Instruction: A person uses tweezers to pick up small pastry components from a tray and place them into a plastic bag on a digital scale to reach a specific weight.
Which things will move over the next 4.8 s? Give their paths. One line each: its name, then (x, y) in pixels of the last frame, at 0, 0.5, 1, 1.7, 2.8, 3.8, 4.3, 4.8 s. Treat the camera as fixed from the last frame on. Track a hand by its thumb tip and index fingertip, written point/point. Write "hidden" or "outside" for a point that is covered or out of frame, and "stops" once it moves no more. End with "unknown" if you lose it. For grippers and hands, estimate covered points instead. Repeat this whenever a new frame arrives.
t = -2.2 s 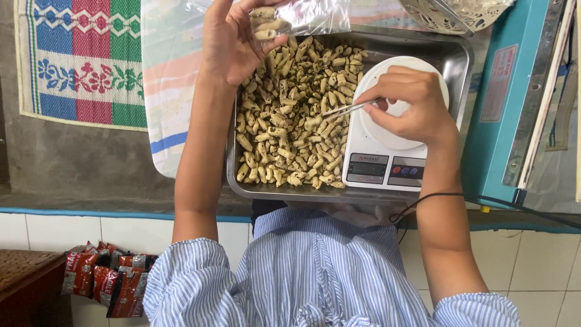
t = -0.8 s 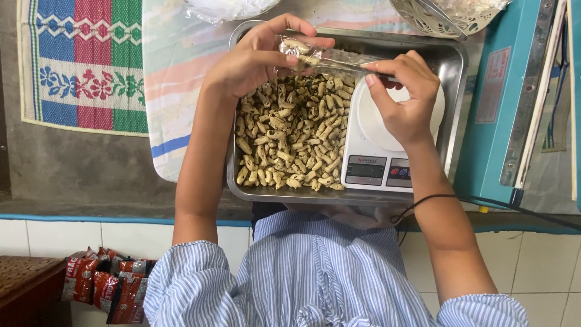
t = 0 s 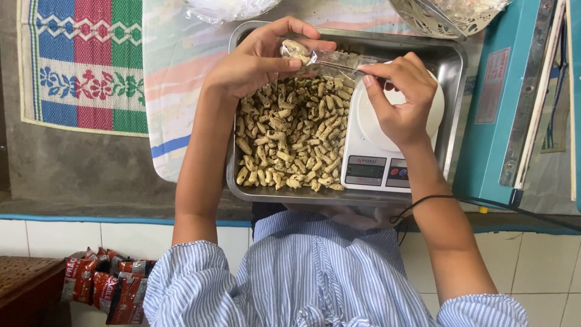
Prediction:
metal tweezers: (352, 69) (343, 70) (405, 45) (344, 59) (382, 45) (405, 42) (373, 58) (361, 57)
small clear plastic bag of pastries: (320, 62) (318, 63) (300, 19) (277, 15) (291, 13) (305, 32) (314, 50) (318, 57)
small pastry piece: hidden hidden hidden hidden (331, 35) (351, 27) (321, 51) (314, 49)
left hand: (303, 64)/(313, 41) (305, 68)/(319, 47) (282, 27)/outside (274, 14)/outside (274, 17)/outside (271, 11)/(297, 8) (284, 19)/(311, 25) (290, 25)/(318, 31)
right hand: (367, 73)/(361, 71) (355, 76)/(353, 72) (416, 53)/(411, 43) (356, 62)/(348, 57) (396, 50)/(390, 46) (422, 48)/(416, 42) (391, 60)/(384, 57) (378, 63)/(373, 57)

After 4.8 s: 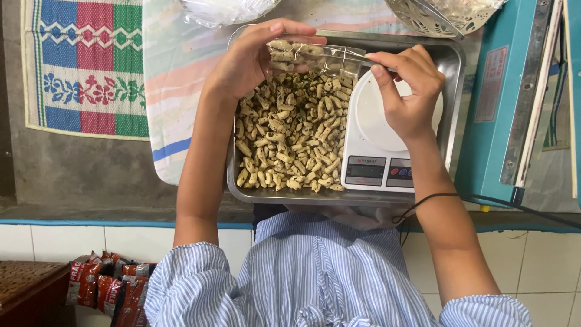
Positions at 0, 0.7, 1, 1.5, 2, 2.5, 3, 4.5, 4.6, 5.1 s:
metal tweezers: (358, 58) (352, 57) (358, 57) (402, 34) (345, 73) (344, 75) (403, 40) (355, 69) stops
small clear plastic bag of pastries: (314, 58) (318, 51) (317, 50) (287, 17) (286, 17) (289, 19) (294, 23) (313, 66) stops
small pastry piece: hidden hidden hidden hidden (305, 59) (305, 61) (361, 6) (307, 61) (306, 60) hidden
left hand: (286, 28)/(314, 33) (292, 37)/(314, 33) (290, 38)/(311, 32) (261, 7)/(276, 0) (255, 7)/outside (256, 7)/(272, 0) (257, 4)/(286, 1) (292, 38)/(316, 48) (294, 38)/(319, 51) (300, 52)/(318, 50)
right hand: (374, 63)/(369, 58) (373, 65)/(367, 58) (374, 65)/(369, 57) (414, 46)/(412, 29) (348, 80)/(345, 70) (349, 79)/(346, 71) (413, 48)/(412, 39) (366, 75)/(363, 69) stops

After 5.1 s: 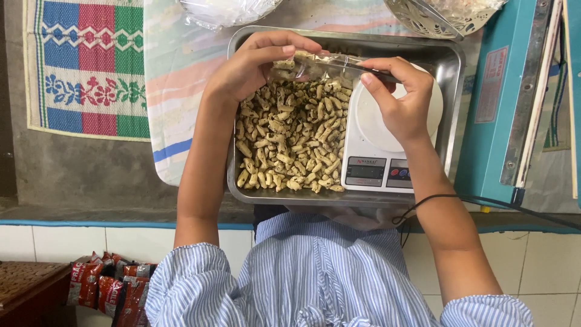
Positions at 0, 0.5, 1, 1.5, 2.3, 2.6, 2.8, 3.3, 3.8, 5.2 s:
metal tweezers: (354, 67) (390, 51) (371, 78) (367, 98) (369, 87) (367, 84) (365, 85) (363, 82) (396, 54) (346, 69)
small clear plastic bag of pastries: (313, 67) (297, 27) (283, 15) (283, 15) (284, 15) (284, 15) (284, 16) (284, 17) (294, 23) (311, 65)
small pastry piece: hidden hidden hidden hidden hidden hidden hidden (334, 84) (349, 43) hidden
left hand: (299, 53)/(318, 50) (267, 9)/(297, 7) (242, 1)/outside (239, 2)/outside (240, 1)/outside (240, 1)/outside (240, 1)/outside (240, 2)/outside (254, 5)/(289, 4) (303, 79)/(317, 49)
right hand: (364, 73)/(360, 67) (394, 59)/(393, 47) (377, 80)/(370, 78) (381, 96)/(368, 95) (380, 86)/(369, 84) (383, 82)/(367, 82) (377, 82)/(366, 84) (375, 80)/(366, 80) (411, 59)/(408, 49) (354, 80)/(351, 74)

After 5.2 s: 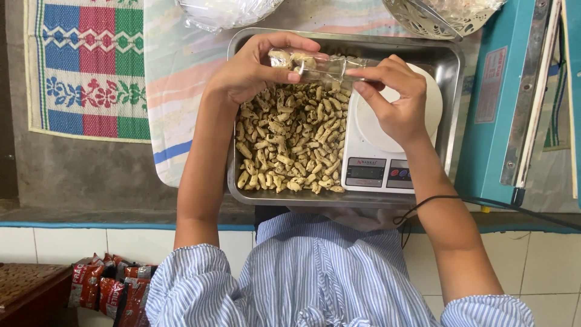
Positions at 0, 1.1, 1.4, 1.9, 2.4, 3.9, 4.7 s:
metal tweezers: (345, 70) (341, 90) (333, 94) (335, 90) (403, 48) (356, 70) (348, 72)
small clear plastic bag of pastries: (310, 66) (283, 15) (283, 16) (285, 16) (295, 24) (310, 60) (310, 66)
left hand: (302, 80)/(316, 50) (270, 25)/outside (271, 25)/outside (270, 28)/(267, 1) (284, 40)/(289, 10) (300, 55)/(313, 48) (303, 70)/(315, 49)
right hand: (353, 80)/(350, 75) (352, 89)/(343, 90) (343, 94)/(335, 93) (347, 90)/(341, 89) (416, 59)/(415, 48) (365, 76)/(362, 69) (358, 78)/(354, 73)

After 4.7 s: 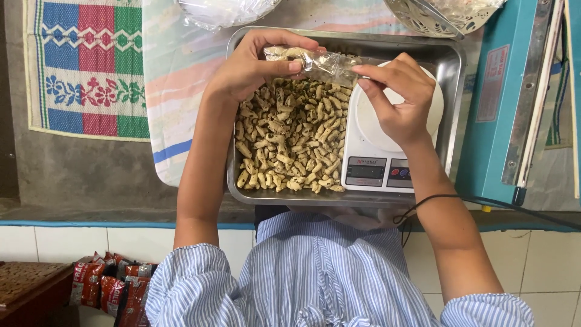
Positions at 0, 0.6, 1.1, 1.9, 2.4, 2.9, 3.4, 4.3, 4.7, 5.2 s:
metal tweezers: (349, 71) (347, 71) (390, 61) (372, 62) (401, 59) (415, 58) (466, 103) (463, 136) (496, 157) (491, 161)
small clear plastic bag of pastries: (310, 64) (311, 66) (307, 50) (317, 71) (336, 67) (357, 74) (398, 125) (411, 117) stops
left hand: (304, 69)/(315, 47) (304, 72)/(316, 53) (296, 58)/(305, 33) (311, 84)/(320, 61) (313, 83)/(324, 61) (319, 92)/(334, 67) (349, 125)/(361, 107) (373, 82)/(390, 79) (378, 74)/(373, 65) (275, 209)/(291, 111)
right hand: (359, 77)/(355, 72) (361, 78)/(356, 72) (390, 67)/(387, 57) (336, 98)/(352, 63) (372, 74)/(376, 80) (402, 69)/(408, 83) (447, 117)/(450, 130) (446, 135)/(441, 143) (468, 160)/(474, 157) (480, 170)/(473, 167)

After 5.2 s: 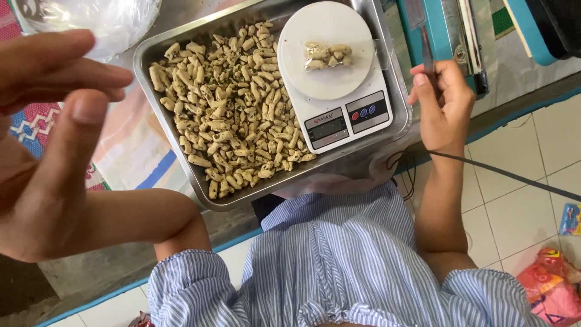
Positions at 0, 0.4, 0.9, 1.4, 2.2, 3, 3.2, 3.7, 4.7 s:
metal tweezers: (428, 60) (425, 78) (415, 82) (393, 76) (366, 66) (393, 78) (402, 83) (425, 89) (319, 88)
small pastry piece: hidden hidden hidden hidden hidden (359, 63) (371, 65) (394, 67) hidden
left hand: (207, 206)/(99, 99) (209, 41)/(200, 14) (252, 8)/outside (275, 85)/(288, 84) (275, 77)/(308, 53) (287, 44)/(306, 23) (279, 16)/(296, 7) (284, 23)/(291, 5) (255, 24)/(248, 22)
right hand: (422, 74)/(416, 75) (428, 93)/(428, 88) (423, 93)/(409, 88) (404, 86)/(397, 79) (378, 72)/(379, 66) (403, 84)/(405, 82) (412, 90)/(415, 86) (432, 101)/(435, 95) (333, 91)/(332, 90)

